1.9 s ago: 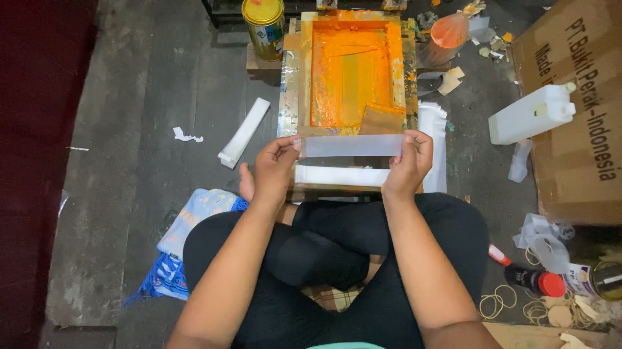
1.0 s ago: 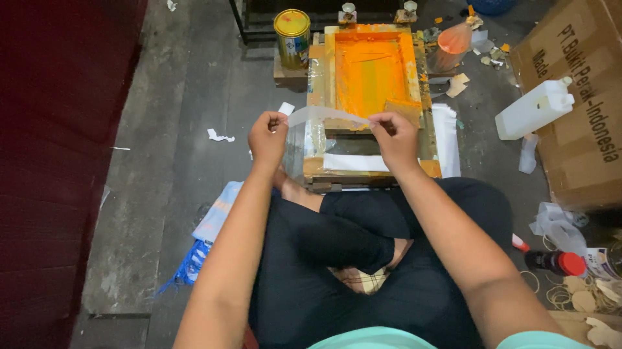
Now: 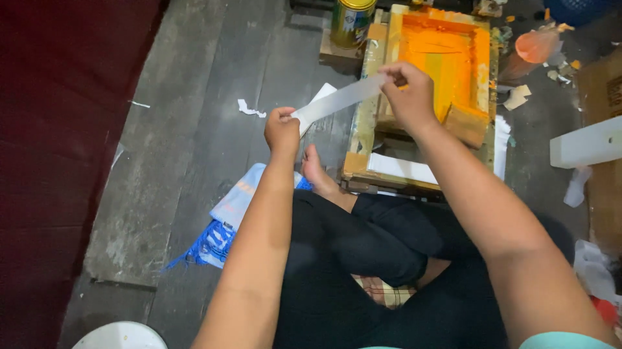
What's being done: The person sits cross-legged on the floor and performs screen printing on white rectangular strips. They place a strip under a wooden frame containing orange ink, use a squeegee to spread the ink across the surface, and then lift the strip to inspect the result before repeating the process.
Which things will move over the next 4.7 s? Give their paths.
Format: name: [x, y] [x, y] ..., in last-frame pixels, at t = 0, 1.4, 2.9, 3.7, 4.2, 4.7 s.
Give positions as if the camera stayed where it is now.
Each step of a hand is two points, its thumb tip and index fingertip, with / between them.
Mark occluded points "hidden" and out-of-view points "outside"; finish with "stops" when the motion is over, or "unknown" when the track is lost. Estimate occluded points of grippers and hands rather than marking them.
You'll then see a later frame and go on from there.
translucent white strip: [338, 99] [310, 112] [315, 114] stops
left hand: [292, 125]/[293, 112] [301, 142]/[286, 128] [388, 122]/[381, 86] [402, 175]/[400, 153] [394, 176]/[394, 159] [399, 175]/[396, 157]
right hand: [385, 83]/[379, 72] [330, 103]/[321, 80] [452, 167]/[448, 146] [454, 184]/[449, 166] [459, 183]/[450, 168] [462, 181]/[453, 167]

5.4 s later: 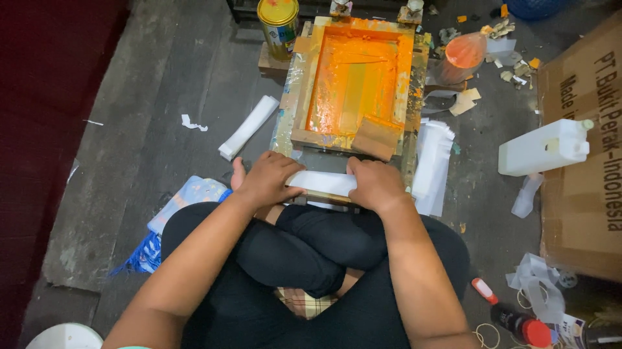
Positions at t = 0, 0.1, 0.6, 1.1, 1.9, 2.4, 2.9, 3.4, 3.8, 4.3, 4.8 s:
translucent white strip: [324, 181] [324, 181] [323, 177] [327, 143] [330, 132] [342, 150] [349, 156] [351, 158] [349, 154] [340, 143] [325, 130]
left hand: [305, 192]/[304, 170] [305, 191]/[304, 168] [305, 183]/[303, 162] [301, 158]/[290, 120] [285, 136]/[277, 114] [295, 143]/[290, 126] [303, 149]/[299, 133] [307, 153]/[303, 136] [304, 149]/[299, 137] [294, 141]/[291, 131] [281, 133]/[278, 125]
right hand: [353, 192]/[354, 178] [351, 192]/[353, 177] [350, 188]/[352, 169] [352, 159]/[349, 134] [359, 134]/[383, 102] [320, 148]/[322, 134] [305, 150]/[305, 141] [306, 151]/[304, 142] [313, 149]/[311, 139] [326, 142]/[324, 133] [362, 125]/[362, 113]

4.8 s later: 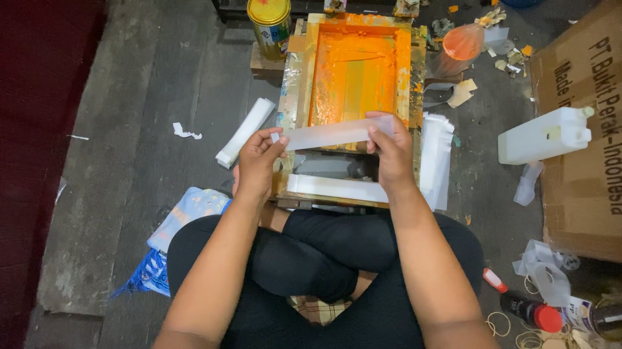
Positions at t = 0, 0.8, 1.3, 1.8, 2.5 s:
translucent white strip: [332, 133] [316, 129] [284, 147] [273, 151] [289, 144]
left hand: [286, 139]/[282, 130] [267, 127]/[274, 126] [312, 153]/[315, 148] [316, 155]/[317, 143] [291, 141]/[294, 134]
right hand: [371, 126]/[368, 113] [371, 128]/[362, 116] [332, 152]/[323, 137] [320, 161]/[308, 146] [343, 148]/[335, 139]

